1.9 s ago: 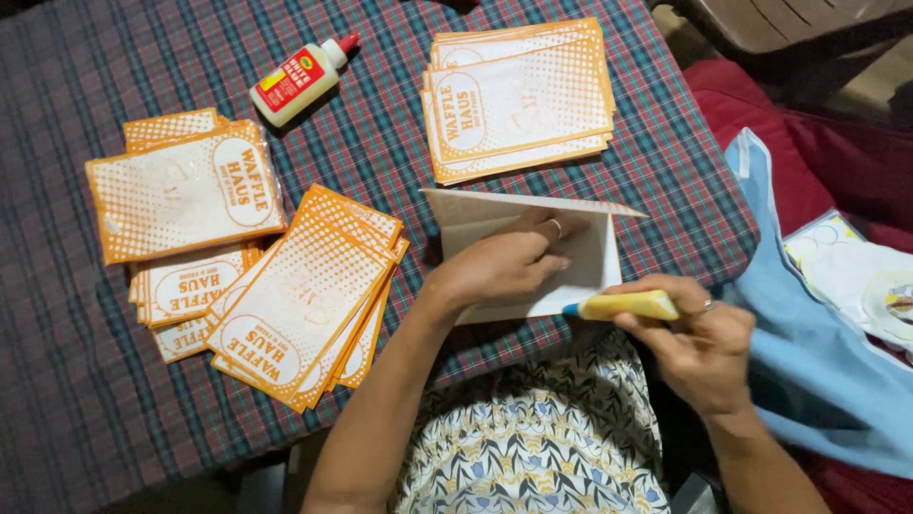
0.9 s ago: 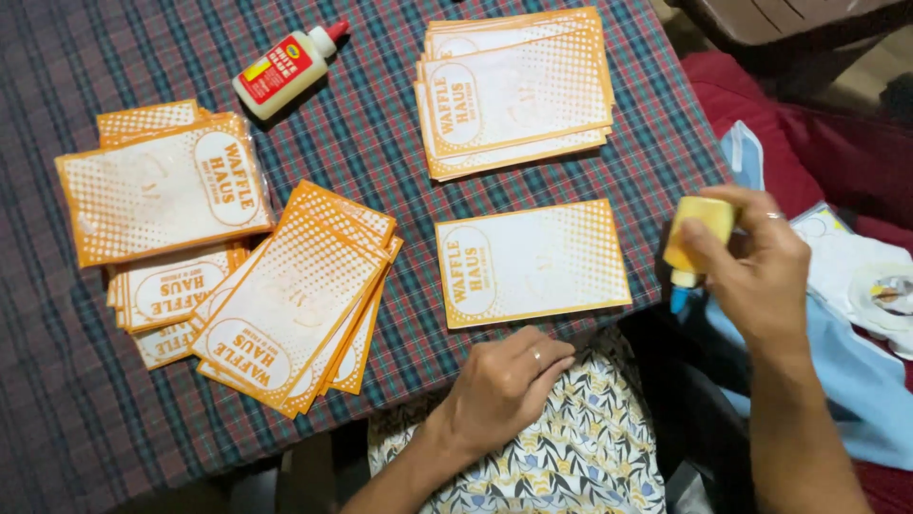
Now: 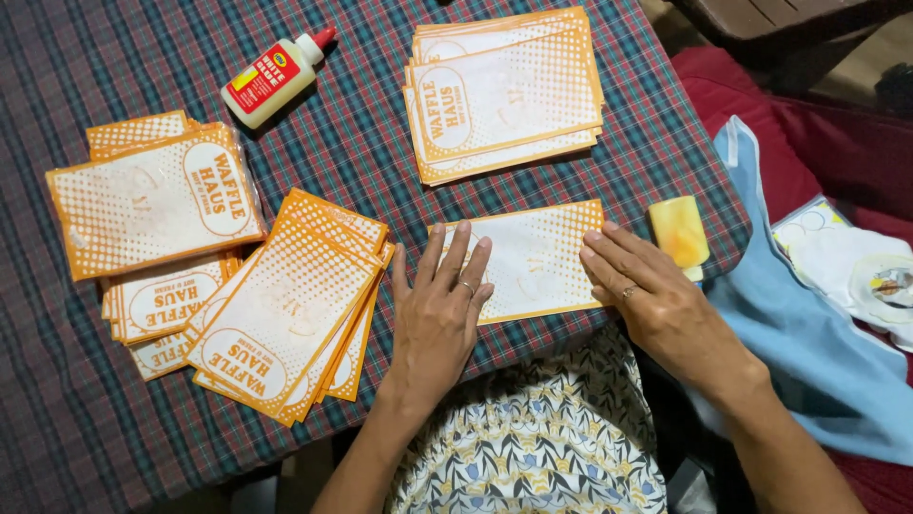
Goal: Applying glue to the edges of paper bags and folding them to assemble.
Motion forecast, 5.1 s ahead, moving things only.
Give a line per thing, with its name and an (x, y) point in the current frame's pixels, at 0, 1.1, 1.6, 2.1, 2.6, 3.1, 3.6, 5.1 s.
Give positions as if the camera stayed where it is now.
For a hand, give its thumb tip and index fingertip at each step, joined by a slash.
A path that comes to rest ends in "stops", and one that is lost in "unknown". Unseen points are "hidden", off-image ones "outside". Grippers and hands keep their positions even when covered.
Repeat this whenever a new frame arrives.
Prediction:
orange and white Waffle Haus paper bag: (519, 263) (519, 262) (518, 263) (520, 263) (517, 265) (517, 268) (531, 303) (280, 332)
orange and white Waffle Haus paper bag: (505, 96) (505, 96) (505, 96) (505, 96) (505, 96) (505, 96) (505, 96) (523, 249)
left hand: (487, 286)/(488, 240) (471, 305)/(474, 263) (473, 306)/(472, 265) (474, 310)/(459, 259) (574, 258)/(565, 207) (456, 262)/(420, 224) (560, 375)/(549, 276) (473, 284)/(483, 292)
right hand: (600, 291)/(580, 252) (604, 289)/(579, 255) (604, 288)/(579, 252) (597, 295)/(588, 218) (596, 299)/(583, 215) (595, 311)/(581, 215) (576, 200)/(576, 140) (663, 276)/(638, 269)

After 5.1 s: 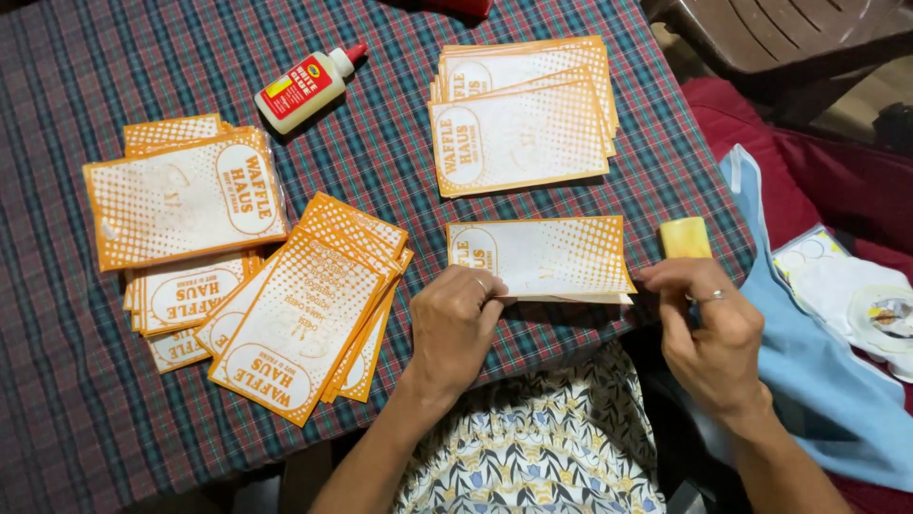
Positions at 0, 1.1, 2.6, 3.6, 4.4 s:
yellow glue bottle with blue nozzle: (688, 243) (688, 243) (674, 226) (572, 322) (698, 261)
orange and white Waffle Haus paper bag: (538, 260) (535, 265) (531, 233) (536, 258) (539, 268)
left hand: (489, 291)/(500, 298) (571, 303)/(587, 274) (606, 299)/(581, 218) (589, 261)/(582, 242) (601, 370)/(600, 361)
right hand: (674, 290)/(651, 282) (629, 305)/(606, 253) (669, 229)/(693, 209) (565, 321)/(575, 300) (693, 243)/(713, 217)

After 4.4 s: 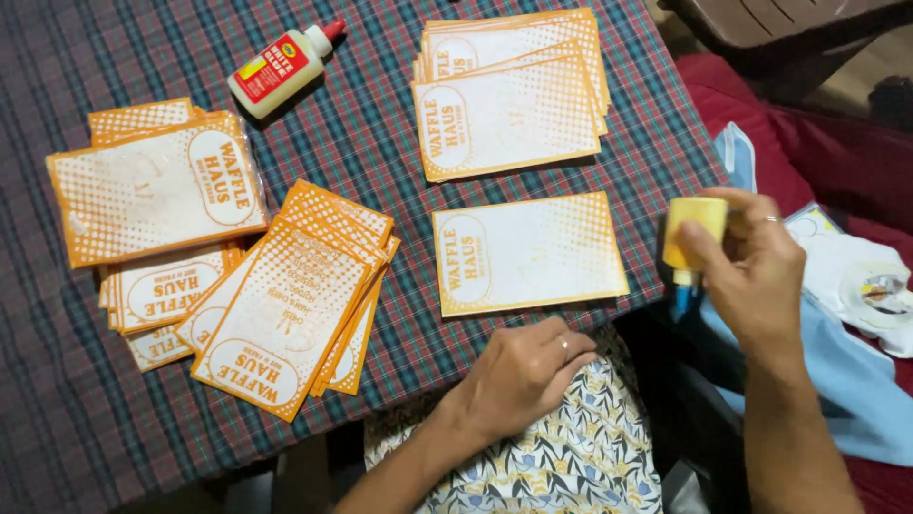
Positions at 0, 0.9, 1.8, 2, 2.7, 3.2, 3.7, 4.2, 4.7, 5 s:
yellow glue bottle with blue nozzle: (692, 243) (673, 267) stops
orange and white Waffle Haus paper bag: (529, 254) (523, 251) (522, 253) (520, 254) (520, 257) (370, 300) (304, 296) stops
orange and white Waffle Haus paper bag: (506, 119) (506, 119) (506, 119) (506, 119) (506, 119) (516, 177) (529, 245) stops
left hand: (595, 357)/(592, 347) (475, 307)/(498, 294) (560, 261)/(562, 235) (565, 234)/(564, 198) (593, 330)/(515, 218) (349, 318)/(312, 260) (502, 307)/(497, 270) (526, 298)/(517, 267) (520, 275)/(504, 287) (531, 279)/(497, 278)
right hand: (687, 224)/(707, 197) (609, 302)/(595, 288) (609, 296)/(589, 202) (607, 296)/(588, 199) (573, 198)/(576, 141) (614, 236)/(554, 197) (615, 283)/(592, 251) (634, 279)/(606, 248) (655, 258)/(639, 256) (637, 271)/(608, 274)

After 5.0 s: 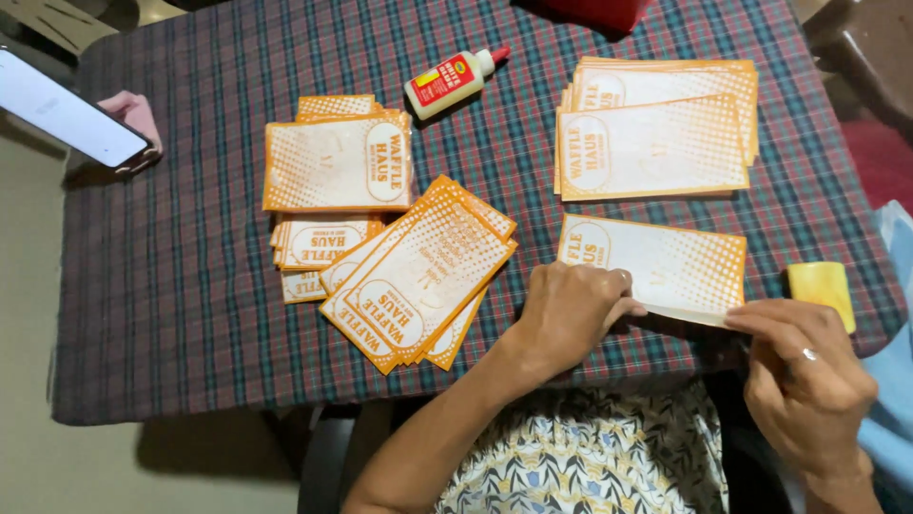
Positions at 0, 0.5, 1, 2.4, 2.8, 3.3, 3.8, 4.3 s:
yellow glue bottle with blue nozzle: (822, 297) (822, 297) (822, 297) (878, 276) (842, 259) (845, 239) (826, 318) (748, 333)
left hand: (644, 308)/(609, 300) (605, 276)/(616, 268) (665, 320)/(657, 336) (690, 264)/(638, 291) (696, 299)/(633, 299) (698, 305)/(647, 309) (684, 299)/(676, 307) (683, 256)/(702, 236)
right hand: (769, 323)/(735, 319) (740, 335)/(703, 307) (698, 322)/(703, 305) (872, 276)/outside (820, 266)/(875, 247) (823, 239)/(851, 238) (821, 328)/(855, 302) (734, 343)/(763, 321)

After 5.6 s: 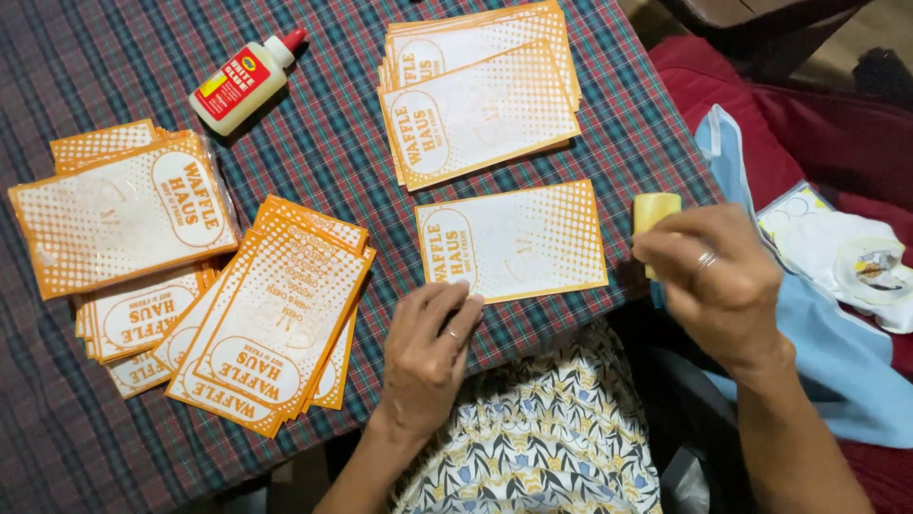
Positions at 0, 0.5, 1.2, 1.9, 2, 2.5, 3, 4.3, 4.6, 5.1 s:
yellow glue bottle with blue nozzle: (655, 228) (653, 244) (653, 244) (653, 244) (653, 244) (653, 244) (653, 244) (653, 244) (650, 231) (652, 203)
orange and white Waffle Haus paper bag: (512, 243) (509, 242) (508, 246) (507, 252) (507, 251) (432, 379) (260, 316) stops
orange and white Waffle Haus paper bag: (482, 116) (482, 116) (482, 116) (482, 116) (482, 116) (501, 157) (496, 255) (501, 255) (505, 253) (497, 225)
left hand: (479, 314)/(477, 296) (458, 313)/(473, 294) (540, 255)/(533, 228) (574, 318)/(466, 204) (594, 350)/(518, 213) (359, 400)/(382, 315) (367, 296)/(360, 292) (588, 335)/(574, 330) (530, 284)/(529, 313) (557, 262)/(542, 201)
right hand: (660, 241)/(641, 241) (595, 292)/(584, 277) (598, 287)/(572, 191) (575, 220)/(570, 143) (551, 177)/(536, 110) (590, 210)/(538, 188) (577, 305)/(548, 273) (584, 306)/(562, 253) (632, 247)/(689, 190) (652, 214)/(682, 187)

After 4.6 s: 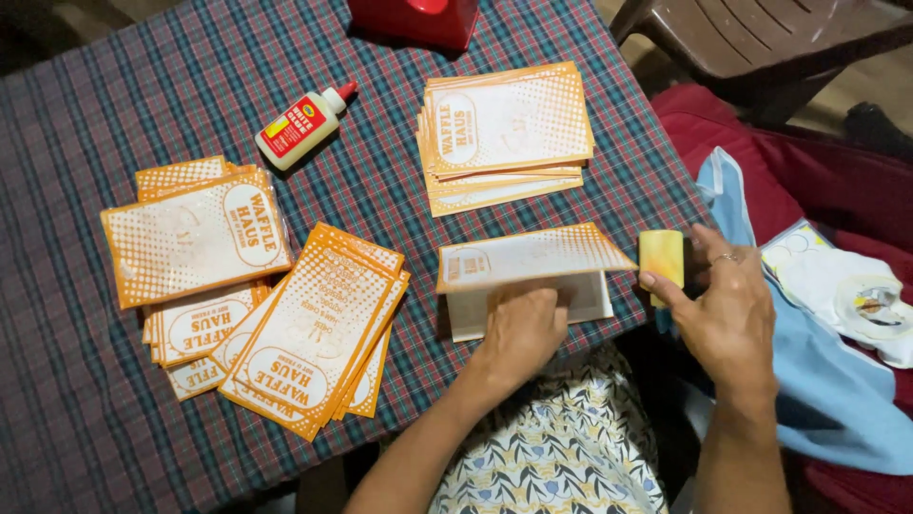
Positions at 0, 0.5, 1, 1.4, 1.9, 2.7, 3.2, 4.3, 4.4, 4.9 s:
yellow glue bottle with blue nozzle: (660, 263) (667, 237) (650, 227) (657, 262) (647, 303) (556, 320) (661, 266) (667, 236) stops
orange and white Waffle Haus paper bag: (528, 278) (523, 253) (524, 250) (526, 252) (523, 260) (524, 266) (527, 283) stops
left hand: (550, 307)/(550, 333) (577, 287)/(563, 233) (577, 289)/(566, 232) (582, 290)/(566, 233) (569, 281)/(551, 249) (556, 264)/(558, 245) (540, 362)/(537, 357) (497, 341)/(511, 322) (510, 330)/(520, 318) (461, 286)/(469, 241)
right hand: (644, 276)/(696, 227) (663, 248)/(689, 225) (640, 233)/(662, 217) (652, 270)/(673, 252) (647, 313)/(662, 291) (558, 322)/(568, 298) (664, 258)/(678, 216) (611, 321)/(586, 233) stops

